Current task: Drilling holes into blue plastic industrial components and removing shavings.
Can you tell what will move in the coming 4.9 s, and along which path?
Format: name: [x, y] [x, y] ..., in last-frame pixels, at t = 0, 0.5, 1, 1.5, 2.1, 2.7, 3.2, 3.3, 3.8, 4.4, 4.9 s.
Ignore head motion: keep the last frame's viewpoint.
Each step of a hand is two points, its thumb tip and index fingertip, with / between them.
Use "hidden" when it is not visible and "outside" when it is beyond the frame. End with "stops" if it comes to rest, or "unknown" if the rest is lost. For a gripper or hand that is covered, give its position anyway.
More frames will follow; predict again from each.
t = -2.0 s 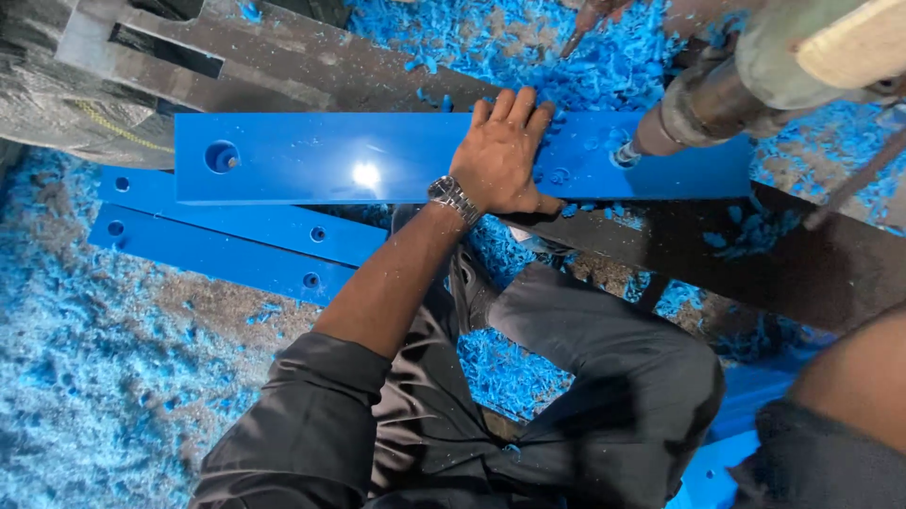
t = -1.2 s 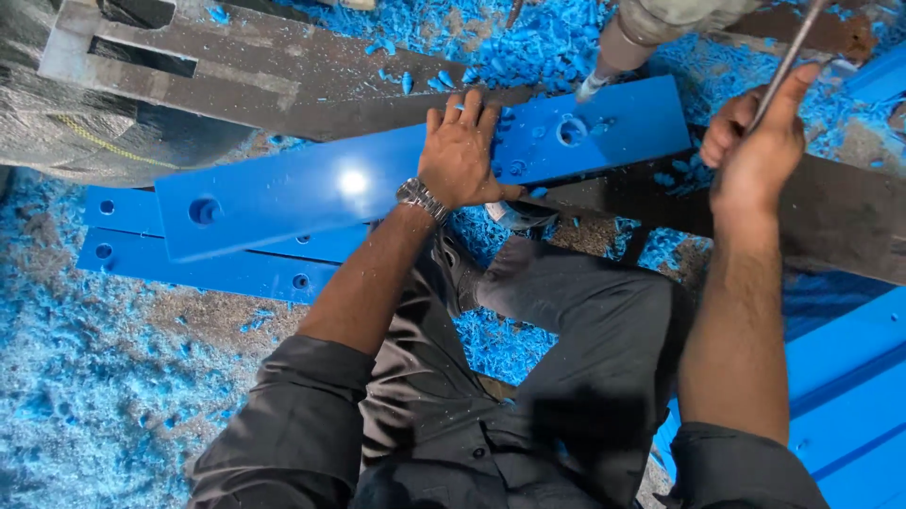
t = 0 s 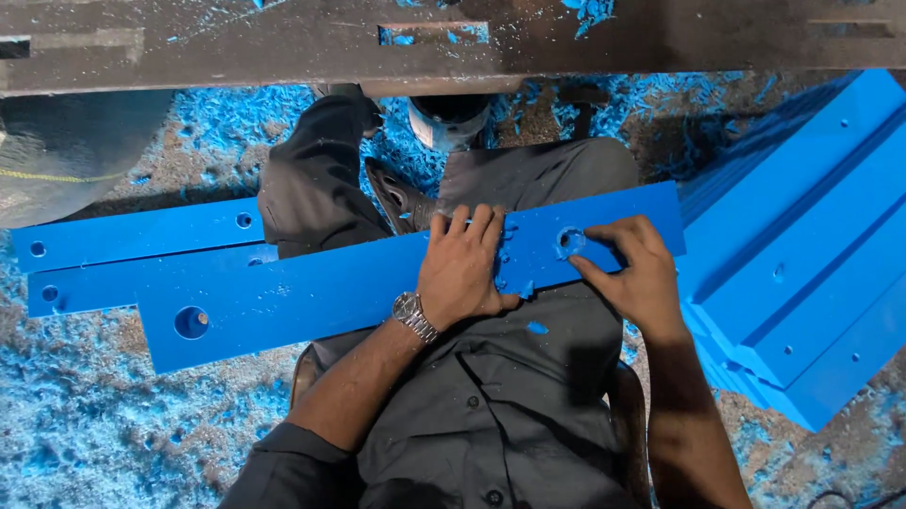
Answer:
left hand: [513, 298]/[498, 209] [516, 296]/[500, 206] [517, 294]/[499, 207] [516, 292]/[499, 206] [592, 249]/[577, 235] [585, 243]/[577, 225] [581, 238]/[581, 218] [587, 235]/[594, 220] [591, 242]/[594, 234] [549, 230]/[547, 211] [589, 220]/[581, 202]
right hand: [576, 257]/[591, 233] [581, 244]/[593, 238] [588, 238]/[601, 239] [577, 237]/[596, 234] [624, 224]/[636, 227] [621, 221]/[633, 227] [613, 225]/[626, 231] stops

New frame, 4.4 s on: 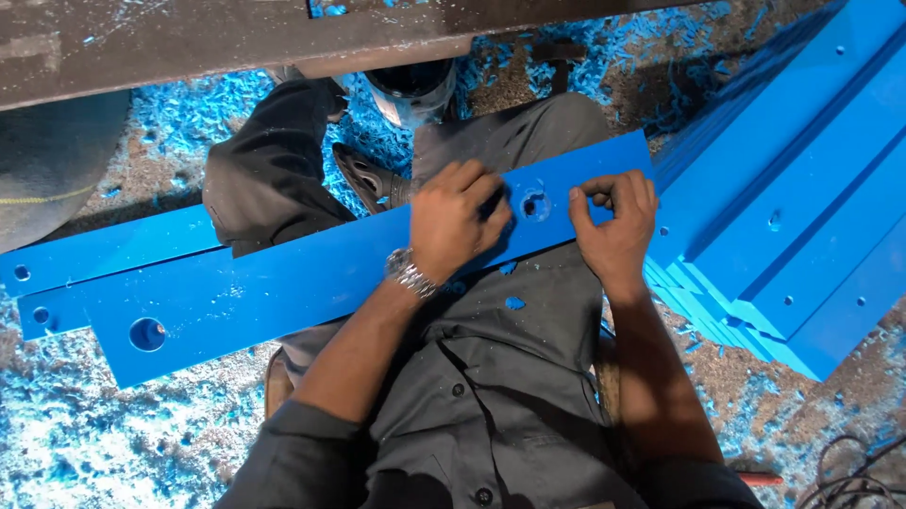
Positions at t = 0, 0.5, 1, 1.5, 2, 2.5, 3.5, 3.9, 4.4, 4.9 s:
blue plastic plank with holes: [379, 259] [378, 261] [378, 260] [381, 264] [382, 263] [380, 267] [421, 264] [462, 240] [234, 392] outside
left hand: [507, 207]/[501, 187] [550, 192]/[540, 174] [533, 200]/[548, 174] [541, 195]/[540, 180] [565, 231]/[558, 227] [265, 158]/[295, 169] [574, 432]/[582, 410] [156, 399]/[115, 401] [199, 383]/[217, 356] [190, 420]/[193, 412]
right hand: [575, 191]/[589, 196] [574, 191]/[587, 196] [574, 191]/[588, 198] [573, 193]/[587, 198] [573, 190]/[588, 195] [569, 197]/[582, 197] [531, 189]/[555, 176] [556, 183]/[581, 179] [343, 321]/[370, 268] [223, 407]/[255, 365]

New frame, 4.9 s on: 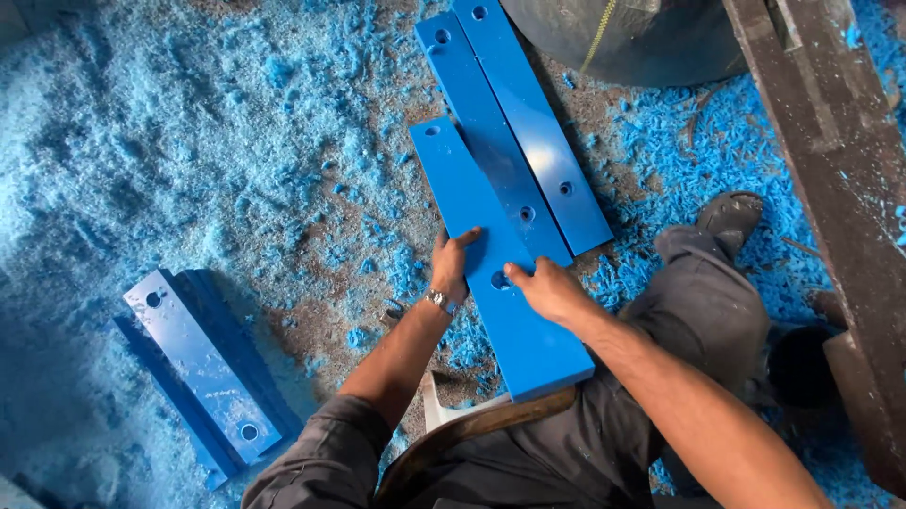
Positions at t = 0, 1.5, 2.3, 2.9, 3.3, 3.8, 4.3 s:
blue plastic plank with holes: [488, 247] [415, 105] stops
small flat scraper blade: hidden [682, 309] [718, 433] [722, 455] [725, 469] [727, 485] [679, 294]
left hand: [476, 229]/[467, 219] [487, 227]/[480, 220] [767, 469]/[779, 470] outside outside/[768, 504] [754, 495]/[738, 480] outside
right hand: [508, 269]/[536, 279] [695, 331]/[690, 327] outside outside outside outside outside

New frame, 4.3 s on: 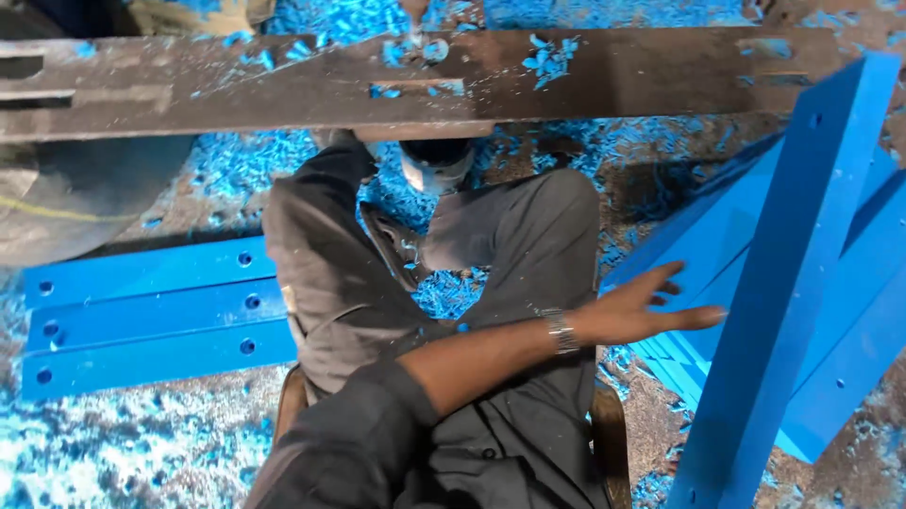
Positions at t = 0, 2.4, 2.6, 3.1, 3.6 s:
blue plastic plank with holes: [781, 297] [334, 191] [319, 211] [336, 148] [345, 135]
left hand: [701, 324]/[677, 267] [363, 228]/[351, 148] [370, 225]/[360, 148] [391, 156]/[383, 79] [424, 103]/[392, 28]
right hand: [735, 498]/[726, 470] outside outside outside outside

